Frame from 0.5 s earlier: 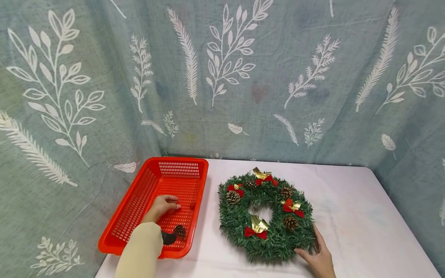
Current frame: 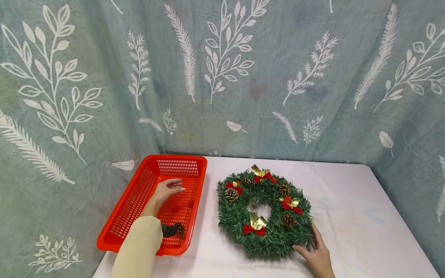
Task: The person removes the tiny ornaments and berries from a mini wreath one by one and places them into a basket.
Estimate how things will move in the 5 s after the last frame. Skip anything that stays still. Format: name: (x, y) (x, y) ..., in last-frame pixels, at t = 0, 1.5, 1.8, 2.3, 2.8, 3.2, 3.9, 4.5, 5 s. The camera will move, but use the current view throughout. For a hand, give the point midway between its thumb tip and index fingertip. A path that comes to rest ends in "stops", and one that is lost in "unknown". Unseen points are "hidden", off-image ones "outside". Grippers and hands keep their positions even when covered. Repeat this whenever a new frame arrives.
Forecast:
pale-tipped pine cone: (232, 195) (232, 195) (232, 195) (232, 195) (230, 194) (228, 194) (226, 192) (225, 189) (225, 185)
left hand: (175, 184) (213, 171) (220, 177) (227, 181) (228, 190) (227, 192) (225, 189) (224, 186) (223, 183)

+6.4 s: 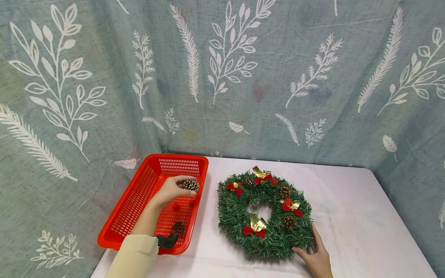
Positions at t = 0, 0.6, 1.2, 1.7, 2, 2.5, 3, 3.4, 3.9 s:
pale-tipped pine cone: (191, 185) (168, 186) (153, 195) (154, 200) (158, 202) stops
left hand: (188, 185) (166, 182) (146, 192) (148, 198) (148, 196) (149, 188) (160, 176) (169, 169) (185, 169)

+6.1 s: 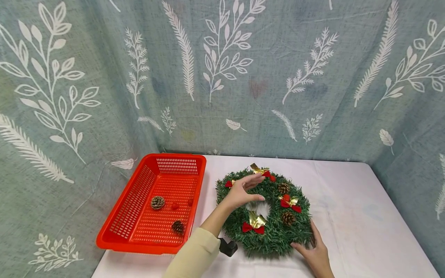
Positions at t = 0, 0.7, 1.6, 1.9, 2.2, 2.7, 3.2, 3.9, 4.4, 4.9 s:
brown pine cone: (289, 219) (289, 219) (289, 219) (288, 220) (286, 221) (284, 216) (282, 217) (268, 212) (255, 196) (239, 179)
left hand: (255, 185) (275, 205) (282, 218) (283, 220) (282, 221) (281, 215) (278, 217) (264, 212) (250, 196) (233, 178)

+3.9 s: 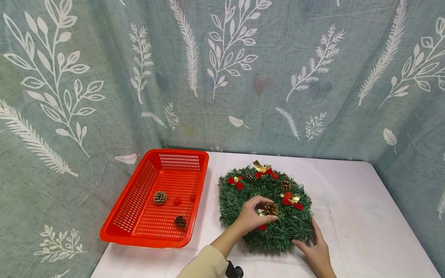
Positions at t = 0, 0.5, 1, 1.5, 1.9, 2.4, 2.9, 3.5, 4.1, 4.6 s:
brown pine cone: (270, 209) (257, 193) (241, 176) (215, 162) (193, 159) (173, 164) (170, 179) (178, 185) (180, 187) (186, 191)
left hand: (266, 209) (252, 193) (236, 175) (209, 161) (188, 158) (169, 162) (165, 176) (173, 182) (174, 185) (176, 180)

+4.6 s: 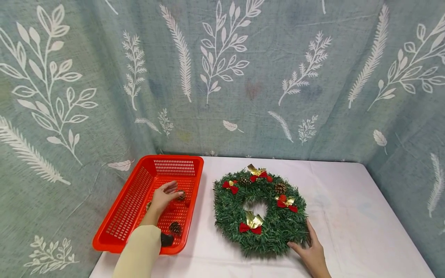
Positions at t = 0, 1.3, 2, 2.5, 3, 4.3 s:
left hand: (171, 186) (190, 160) (222, 162) (240, 167) (259, 177) (277, 199)

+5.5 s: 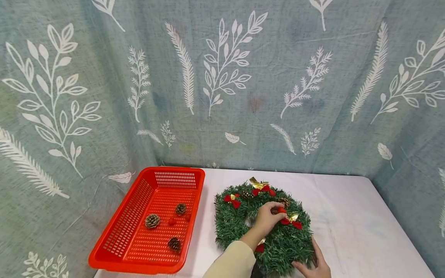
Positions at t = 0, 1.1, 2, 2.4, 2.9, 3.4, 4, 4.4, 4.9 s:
small red berry: (282, 211) (258, 199) (227, 182) (208, 178) (191, 182) (177, 187) (169, 201) (170, 203) (171, 206)
left hand: (277, 210) (253, 198) (221, 181) (204, 178) (187, 180) (171, 187) (164, 200) (164, 201) (164, 206)

